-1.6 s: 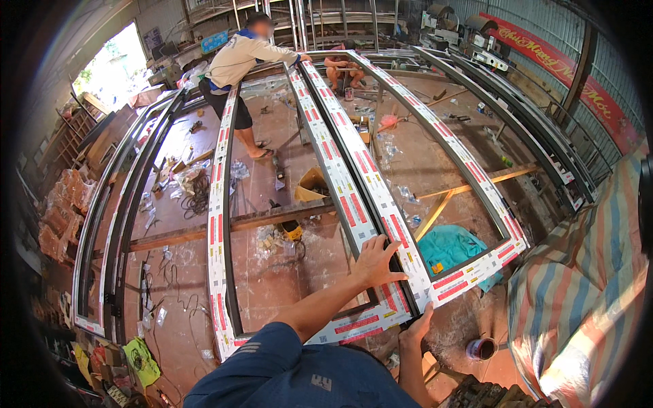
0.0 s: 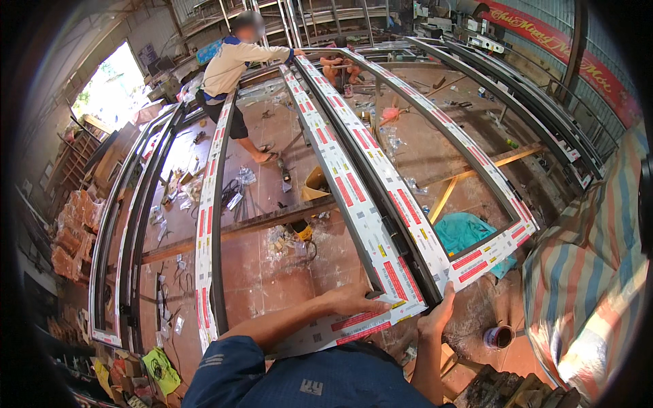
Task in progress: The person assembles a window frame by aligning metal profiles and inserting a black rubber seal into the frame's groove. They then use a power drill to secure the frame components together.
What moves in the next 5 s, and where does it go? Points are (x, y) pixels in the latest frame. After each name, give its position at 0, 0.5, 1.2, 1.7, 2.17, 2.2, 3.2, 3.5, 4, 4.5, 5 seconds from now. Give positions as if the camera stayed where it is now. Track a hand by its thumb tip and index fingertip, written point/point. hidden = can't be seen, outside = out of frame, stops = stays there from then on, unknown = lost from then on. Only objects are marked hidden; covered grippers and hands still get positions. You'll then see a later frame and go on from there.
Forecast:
left-leaf aluminium window frame with white printed film: (280, 204) (282, 199) (283, 198) (283, 197) (283, 197) (283, 197) (284, 196) (283, 195) (284, 192) (282, 190) (278, 190)
left hand: (392, 309)/(383, 300) (394, 305)/(384, 297) (393, 305)/(383, 297) (391, 304)/(383, 297) (391, 305)/(379, 298) (391, 305)/(380, 298) (390, 305)/(381, 296) (391, 305)/(381, 296) (391, 303)/(377, 297) (388, 306)/(377, 301) (385, 306)/(370, 302)
right hand: (451, 284)/(442, 276) (451, 280)/(442, 272) (449, 281)/(440, 273) (448, 280)/(439, 273) (447, 281)/(438, 274) (447, 281)/(438, 274) (447, 282)/(437, 275) (444, 282)/(435, 277) (435, 285)/(426, 281) stops

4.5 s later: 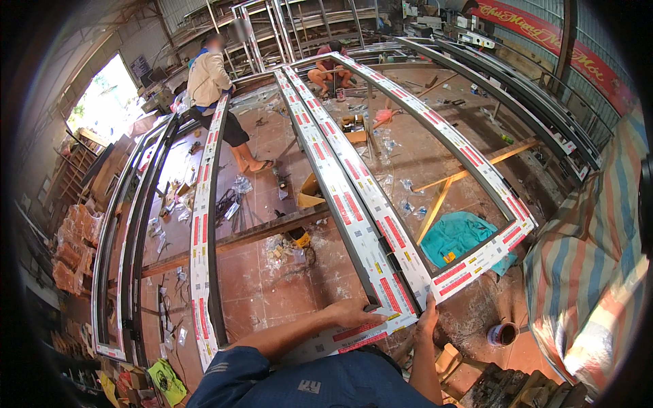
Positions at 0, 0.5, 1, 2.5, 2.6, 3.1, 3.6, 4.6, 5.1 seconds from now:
left-leaf aluminium window frame with white printed film: (276, 211) (272, 211) (272, 211) (282, 208) (280, 209) (291, 229) (280, 220) (296, 219) (298, 218)
right-leaf aluminium window frame with white printed film: (414, 155) (414, 154) (416, 156) (412, 154) (408, 154) (417, 184) stops
left hand: (385, 320)/(374, 314) (382, 320)/(368, 315) (384, 320)/(368, 315) (385, 319)/(375, 312) (386, 319)/(376, 311) (379, 315)/(368, 310) (324, 335)/(315, 331) (322, 337)/(308, 335) (319, 339)/(307, 336)
right hand: (431, 294)/(423, 294) (431, 293)/(422, 293) (430, 293)/(422, 293) (431, 293)/(422, 299) (433, 294)/(424, 299) (431, 292)/(421, 290) (435, 300)/(418, 295) (439, 309)/(423, 295) (435, 313)/(420, 299)

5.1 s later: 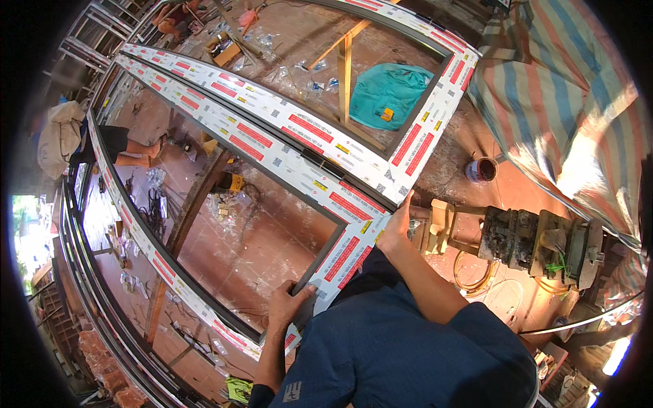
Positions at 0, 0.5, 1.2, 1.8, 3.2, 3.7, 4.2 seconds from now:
left-leaf aluminium window frame with white printed film: (204, 184) (199, 188) (196, 192) (199, 191) (236, 192) (242, 180) (246, 180)
right-leaf aluminium window frame with white printed film: (309, 63) (301, 62) (298, 63) (299, 59) (336, 71) (336, 75) (339, 76)
left hand: (312, 288)/(300, 290) (313, 286)/(299, 284) (310, 286)/(301, 288) (310, 281)/(303, 283) (307, 131)/(296, 113) (321, 125)/(310, 118) (320, 123)/(308, 117)
right hand: (411, 191)/(385, 182) (417, 197)/(384, 190) (408, 195)/(381, 188) (417, 197)/(385, 191) (389, 222)/(379, 194) (390, 222)/(378, 197) (396, 216)/(379, 197)

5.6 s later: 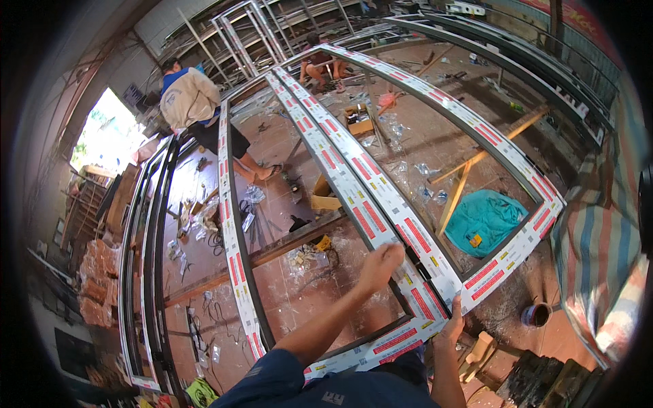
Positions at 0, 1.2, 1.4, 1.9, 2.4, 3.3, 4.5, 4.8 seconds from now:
right-leaf aluminium window frame with white printed film: (428, 158) (422, 147) (421, 144) (414, 146) stops
left hand: (401, 253)/(400, 248) (370, 353)/(352, 348) (370, 353)/(355, 347) (363, 347)/(353, 337) (267, 337)/(266, 333) (267, 334)/(273, 330) stops
right hand: (459, 298)/(452, 294) (465, 296)/(457, 292) (466, 296)/(457, 289) (469, 293)/(462, 286) (473, 291)/(466, 282) (480, 286)/(476, 278) stops

